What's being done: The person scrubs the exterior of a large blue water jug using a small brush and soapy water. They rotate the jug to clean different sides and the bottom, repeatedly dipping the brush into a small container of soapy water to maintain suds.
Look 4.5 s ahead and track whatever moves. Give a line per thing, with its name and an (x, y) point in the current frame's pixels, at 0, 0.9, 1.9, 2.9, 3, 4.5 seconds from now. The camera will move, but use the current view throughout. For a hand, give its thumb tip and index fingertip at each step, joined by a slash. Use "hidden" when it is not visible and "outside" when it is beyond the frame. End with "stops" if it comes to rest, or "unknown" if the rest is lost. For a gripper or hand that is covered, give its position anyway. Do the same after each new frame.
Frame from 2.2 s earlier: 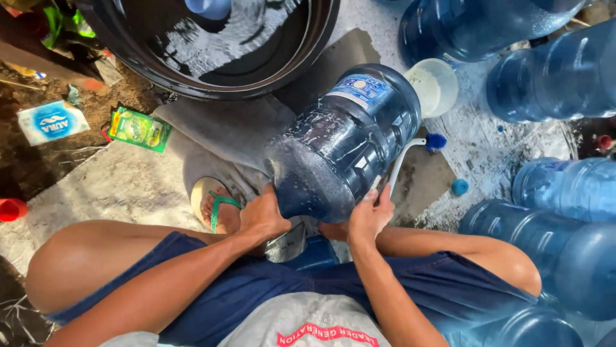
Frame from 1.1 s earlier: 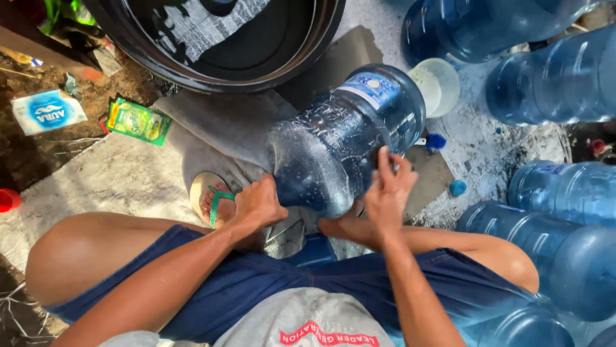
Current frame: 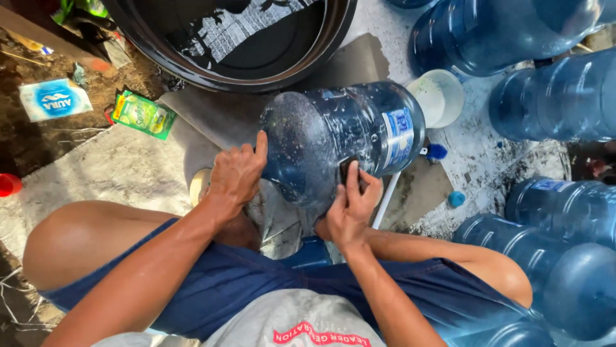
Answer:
small dark scrub brush: (347, 171) (353, 186) (378, 134) (366, 185) (355, 186) (341, 196)
left hand: (244, 169)/(260, 132) (249, 161)/(260, 136) (255, 158)/(263, 141) (250, 160)/(255, 154) (249, 169)/(255, 151) (270, 191)/(250, 176)
right hand: (344, 185)/(354, 164) (349, 199)/(363, 181) (374, 142)/(384, 123) (356, 194)/(379, 179) (342, 193)/(367, 181) (336, 201)/(345, 190)

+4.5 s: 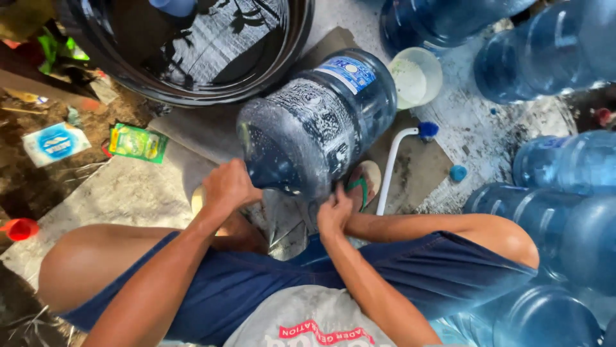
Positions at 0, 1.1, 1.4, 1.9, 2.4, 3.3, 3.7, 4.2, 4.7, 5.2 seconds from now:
large blue water jug: (316, 123) (316, 116) (314, 116) (323, 126) (326, 131) (322, 119) (321, 114) (317, 121) (323, 115) (326, 121)
small dark scrub brush: (337, 189) (339, 148) (357, 162) (343, 119) (339, 119) (332, 118) (347, 194) (349, 177) (349, 195) (341, 134)
left hand: (262, 193)/(241, 181) (262, 211)/(259, 201) (269, 215)/(266, 203) (263, 215)/(259, 202) (270, 223)/(269, 212) (281, 216)/(283, 213) (289, 210)/(290, 207) (285, 212)/(267, 202) (289, 212)/(289, 206) (285, 216)/(283, 211)
right hand: (333, 195)/(340, 182) (339, 161)/(340, 140) (356, 173)/(370, 156) (346, 133)/(343, 113) (345, 179)/(352, 168) (338, 133)/(321, 117) (345, 193)/(356, 178) (351, 185)/(360, 166) (355, 194)/(361, 180) (348, 147)/(336, 127)

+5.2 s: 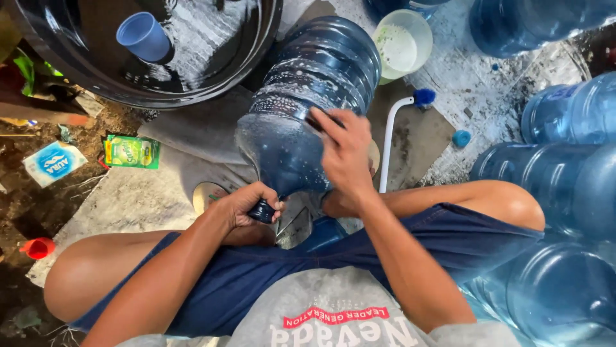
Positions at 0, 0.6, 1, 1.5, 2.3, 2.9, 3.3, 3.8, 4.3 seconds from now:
large blue water jug: (308, 106) (305, 106) (321, 126) (303, 110) (315, 135) (292, 116) (292, 126) (304, 114) (306, 126)
small dark scrub brush: (320, 119) (354, 167) (304, 85) (306, 87) (309, 91) (429, 23) (384, 43) (362, 84) (368, 59)
left hand: (280, 209)/(278, 204) (279, 207)/(279, 202) (282, 221)/(278, 215) (283, 208)/(282, 206) (245, 197)/(239, 196) (206, 144)/(206, 145) (227, 206)/(210, 183) (292, 188)/(224, 160) (267, 220)/(241, 186)
right hand: (329, 132)/(313, 112) (351, 177)/(359, 163) (304, 99)/(291, 83) (352, 154)/(359, 138) (318, 106)/(298, 93) (438, 29)/(432, 12) (379, 59)/(381, 45) (365, 99)/(367, 76) (370, 74)/(369, 49)

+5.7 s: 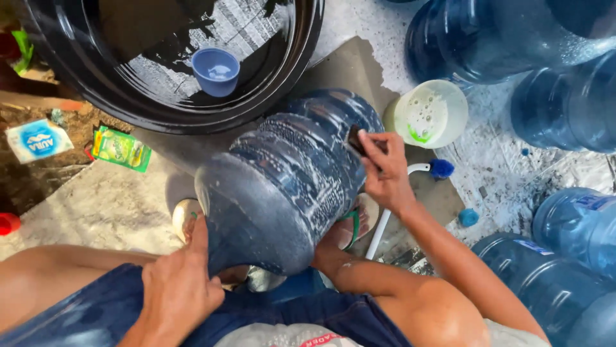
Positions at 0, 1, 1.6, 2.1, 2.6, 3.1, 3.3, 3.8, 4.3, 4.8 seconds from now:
large blue water jug: (287, 183) (321, 206) (316, 194) (295, 192) (303, 187) (313, 193) (323, 203) (305, 186) (318, 201) (310, 185)
small dark scrub brush: (357, 141) (342, 131) (390, 223) (411, 115) (388, 141) (378, 116) (333, 117) (386, 136) (346, 124) (433, 182)
left hand: (219, 279)/(198, 212) (244, 294)/(242, 231) (241, 281)/(223, 237) (231, 314)/(246, 287) (243, 295)/(243, 288) (260, 296)/(241, 282) (249, 290)/(242, 243) (238, 274)/(216, 223) (219, 231)/(220, 217) (226, 262)/(210, 230)
right hand: (365, 155)/(362, 133) (347, 138)/(341, 138) (391, 231)/(383, 217) (417, 129)/(418, 120) (391, 157)/(396, 136) (382, 128)/(374, 109) (339, 120)/(338, 120) (385, 150)/(387, 125) (360, 131)/(347, 129) (442, 178)/(435, 206)

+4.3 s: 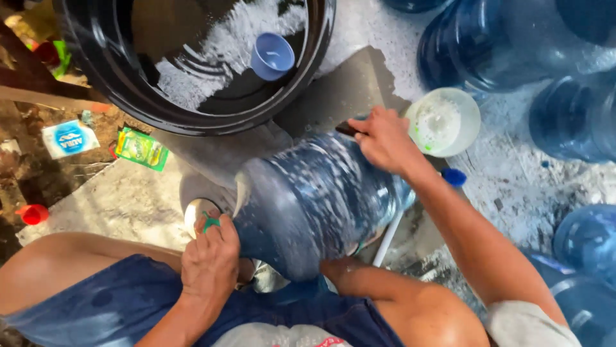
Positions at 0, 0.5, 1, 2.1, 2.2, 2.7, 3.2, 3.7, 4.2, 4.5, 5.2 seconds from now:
large blue water jug: (320, 202) (313, 188) (287, 176) (338, 199) (341, 198) (349, 207) (330, 200) (295, 207) (287, 194) (286, 200) (301, 193)
small dark scrub brush: (348, 128) (437, 187) (422, 111) (449, 137) (453, 141) (401, 167) (341, 197) (392, 155) (323, 140) (315, 128) (395, 189)
left hand: (222, 229)/(223, 216) (229, 261)/(214, 229) (204, 253)/(207, 231) (193, 187)/(199, 133) (292, 223)/(269, 140) (311, 221)/(296, 150) (298, 179)/(296, 117) (275, 215)/(251, 158) (324, 280)/(298, 224) (321, 292)/(294, 241) (310, 280)/(280, 237)
right hand: (362, 135)/(350, 133) (445, 182)/(438, 211) (422, 112)/(421, 105) (421, 195)/(427, 127) (489, 114)/(480, 80) (415, 118)/(425, 109) (354, 230)/(334, 187) (395, 176)/(389, 135) (327, 166)/(306, 125) (316, 151)/(296, 110) (397, 223)/(380, 187)

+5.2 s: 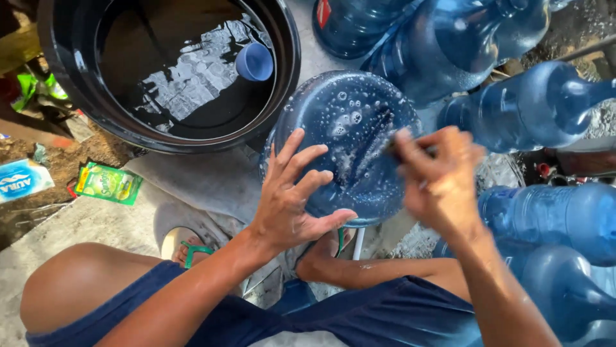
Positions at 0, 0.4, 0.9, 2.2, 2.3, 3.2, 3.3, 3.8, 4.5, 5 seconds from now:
large blue water jug: (343, 149) (359, 151) (353, 158) (361, 141) (362, 142) (373, 162) (374, 163) (364, 161) (361, 181) (352, 157)
small dark scrub brush: (398, 147) (348, 169) (376, 135) (385, 179) (369, 190) (429, 190) (385, 229) (426, 192) (441, 184) (398, 201)
left hand: (353, 215)/(329, 184) (358, 221)/(335, 187) (344, 227)/(321, 194) (363, 168)/(342, 114) (366, 167)/(347, 115) (400, 192)/(391, 131) (398, 197)/(394, 138) (391, 198)/(390, 140) (366, 198)/(388, 172) (380, 182)/(391, 149)
right hand: (403, 169)/(393, 141) (366, 175)/(347, 147) (367, 128)/(372, 146) (420, 164)/(445, 145) (421, 166)/(445, 147) (422, 204)/(453, 187) (383, 245)/(408, 234) (420, 201)/(444, 188) (445, 201)/(452, 177) (398, 220)/(411, 199)

